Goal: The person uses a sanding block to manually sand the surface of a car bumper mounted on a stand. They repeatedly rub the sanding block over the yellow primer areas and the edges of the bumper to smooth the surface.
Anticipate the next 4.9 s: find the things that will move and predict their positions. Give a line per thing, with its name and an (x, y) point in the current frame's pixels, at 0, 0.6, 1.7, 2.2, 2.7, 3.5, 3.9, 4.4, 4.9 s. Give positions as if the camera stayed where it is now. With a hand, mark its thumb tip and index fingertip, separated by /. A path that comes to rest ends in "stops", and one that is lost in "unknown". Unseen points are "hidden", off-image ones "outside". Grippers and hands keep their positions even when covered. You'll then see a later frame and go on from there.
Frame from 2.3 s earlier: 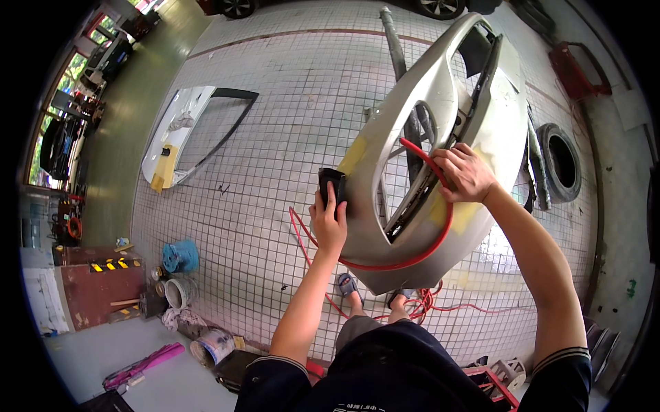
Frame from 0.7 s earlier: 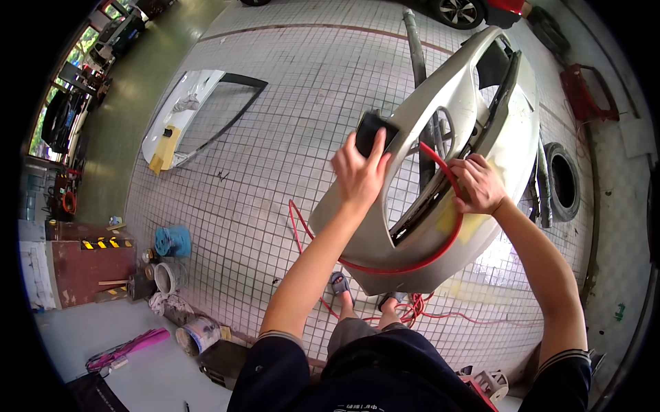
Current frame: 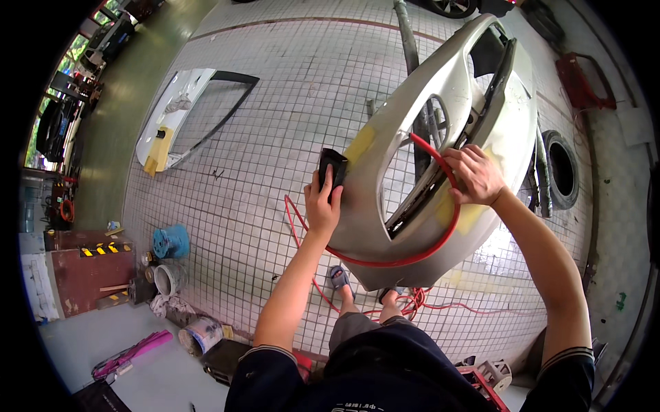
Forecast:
sanding block wrapped in black sandpaper: (332, 168) (338, 143) (337, 158) (344, 133) (328, 119) (331, 127) (335, 132) (336, 142) (264, 322)
left hand: (344, 182)/(334, 162) (347, 161)/(340, 140) (351, 163)/(337, 147) (359, 145)/(344, 129) (343, 128)/(331, 118) (341, 134)/(329, 127) (343, 144)/(330, 125) (349, 167)/(336, 130) (272, 323)/(265, 317)

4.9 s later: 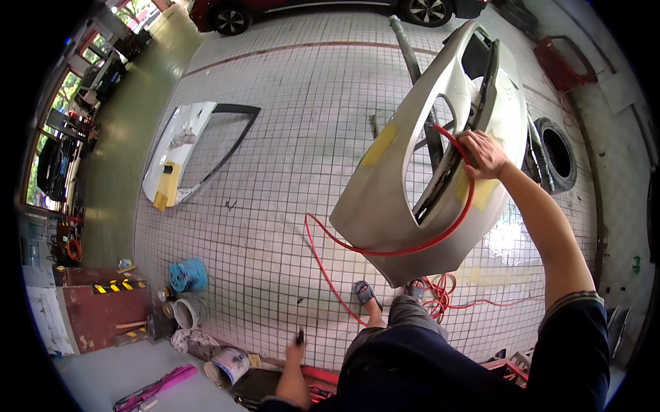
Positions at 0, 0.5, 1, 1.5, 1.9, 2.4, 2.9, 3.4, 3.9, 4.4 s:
sanding block wrapped in black sandpaper: (300, 338) (303, 374) (239, 307) (219, 285) (200, 231) (202, 164) (242, 84) (319, 60) (350, 102) (348, 135)
red hose with metal nozzle: (464, 156) (468, 152) (466, 149) (450, 172) (409, 197) (360, 221) (356, 166) (339, 105) (368, 102) (418, 79)
left hand: (308, 338)/(300, 334) (305, 355)/(301, 352) (245, 310)/(240, 302) (226, 278)/(225, 274) (204, 227)/(207, 226) (197, 156)/(205, 157) (234, 75)/(250, 81) (301, 49)/(321, 57) (334, 99)/(348, 108) (400, 76)/(417, 80)
right hand: (470, 167)/(464, 141) (469, 164)/(464, 137) (466, 156)/(469, 144) (446, 175)/(454, 169) (398, 196)/(407, 197) (343, 216)/(363, 215) (339, 160)/(349, 153) (302, 95)/(337, 95) (337, 90)/(358, 98) (351, 126)/(359, 143)

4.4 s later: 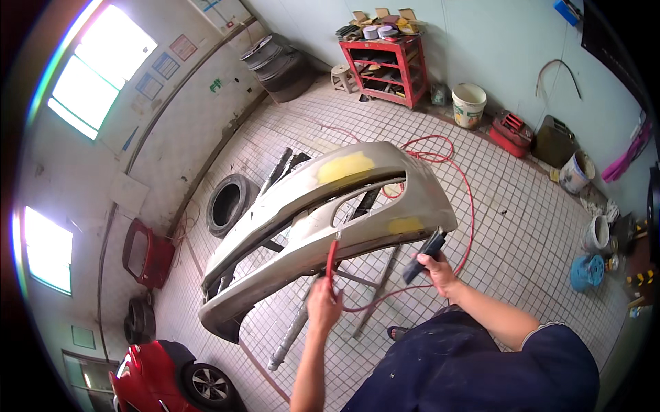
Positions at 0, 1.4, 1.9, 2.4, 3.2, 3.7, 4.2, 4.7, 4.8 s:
sanding block wrapped in black sandpaper: (424, 256) (414, 224) (410, 222) (400, 223) (415, 218) (406, 221) (421, 223) (405, 222) (372, 228)
red hose with metal nozzle: (330, 274) (300, 255) (299, 245) (295, 244) (287, 243) (286, 242) (291, 243) stops
left hand: (340, 290)/(332, 273) (304, 268)/(304, 239) (309, 260)/(298, 235) stops
right hand: (419, 257)/(418, 250) (409, 239)/(399, 229) (404, 237)/(393, 228) (402, 235)/(390, 227) (408, 236)/(399, 223) (401, 239)/(390, 226) (412, 239)/(402, 232) (400, 237)/(390, 230) (381, 240)/(368, 233)

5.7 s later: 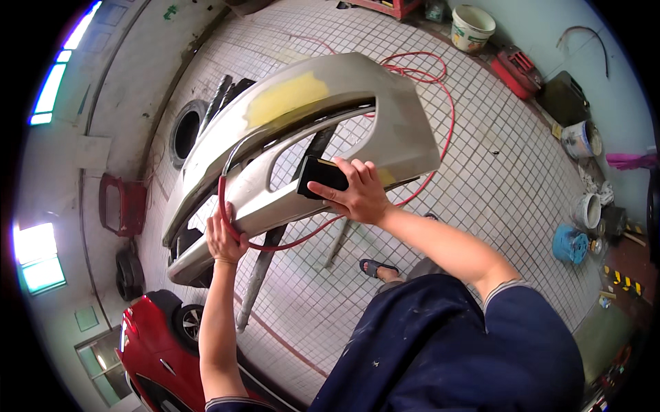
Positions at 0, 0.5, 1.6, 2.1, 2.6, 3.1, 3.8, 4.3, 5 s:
sanding block wrapped in black sandpaper: (323, 178) (308, 196) (418, 160) (385, 176) (411, 152) (421, 143) (372, 224) (346, 246) (349, 235)
red hose with metal nozzle: (223, 212) (223, 209) (228, 195) (226, 202) (229, 201) (241, 204) (239, 222) (320, 249) (268, 270)
left hand: (247, 230)/(228, 202) (248, 230)/(228, 201) (249, 220)/(233, 193) (250, 223)/(232, 196) (251, 224)/(233, 197) (256, 221)/(239, 193) (251, 235)/(235, 209) (365, 283)/(330, 240) (274, 274)/(290, 285)
right hand: (333, 200)/(315, 188) (320, 206)/(303, 195) (399, 162)/(419, 151) (372, 175)/(395, 157) (391, 157)/(407, 142) (404, 146)/(422, 133) (386, 211)/(359, 211) (358, 230)/(338, 229) (346, 252)/(347, 217)

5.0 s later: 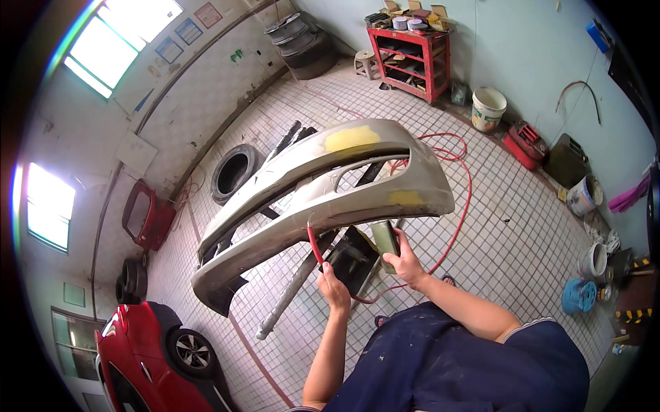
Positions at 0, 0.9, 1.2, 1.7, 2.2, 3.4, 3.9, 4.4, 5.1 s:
sanding block wrapped in black sandpaper: (386, 244) (398, 251) (398, 251) (397, 251) (419, 251) (414, 197) (407, 198) (385, 209) (403, 200)
red hose with metal nozzle: (320, 257) (377, 249) (382, 243) (376, 239) (401, 231) (347, 188) (360, 195) stops
left hand: (324, 260)/(334, 276) (394, 257)/(391, 244) (392, 253)/(398, 250) (396, 245)/(387, 232) (405, 237)/(414, 237) (342, 200)/(351, 180) (353, 209)/(372, 184) (359, 207)/(372, 184) (359, 211)/(375, 183)
right hand: (383, 257)/(386, 231) (397, 256)/(402, 231) (391, 255)/(402, 227) (389, 257)/(393, 231) (414, 248)/(412, 226) (401, 208)/(412, 186) (396, 199)/(414, 189) (380, 211)/(398, 197) (393, 205)/(409, 195)

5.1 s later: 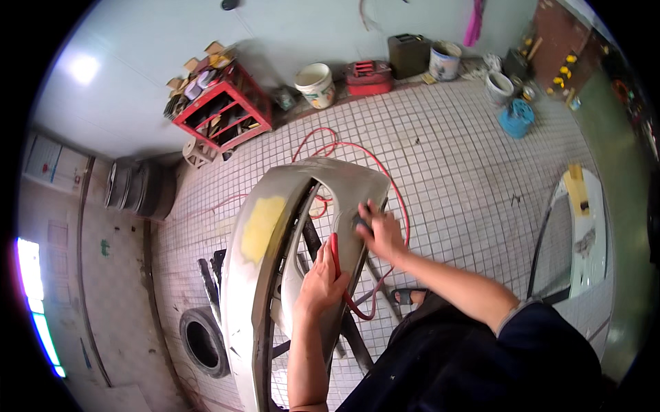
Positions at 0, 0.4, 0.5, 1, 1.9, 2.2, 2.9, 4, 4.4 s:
sanding block wrapped in black sandpaper: (363, 219) (367, 219) (356, 249) (369, 234) (384, 203) (362, 237) (363, 228) (375, 211) (373, 210)
red hose with metal nozzle: (336, 260) (338, 256) (337, 257) (341, 262) (341, 258) (336, 261) (338, 259) (361, 260) (359, 253)
left hand: (349, 272)/(331, 235) (348, 270)/(330, 234) (346, 274)/(328, 237) (347, 280)/(329, 234) (347, 273)/(333, 241) (346, 274)/(331, 244) (347, 272)/(331, 242) (356, 276)/(351, 256) (354, 274)/(348, 257)
right hand: (361, 232)/(362, 209) (364, 232)/(363, 210) (356, 251)/(352, 226) (366, 237)/(366, 213) (374, 213)/(377, 194) (362, 242)/(356, 219) (358, 237)/(361, 215) (367, 219)/(375, 204) (362, 219)/(370, 202)

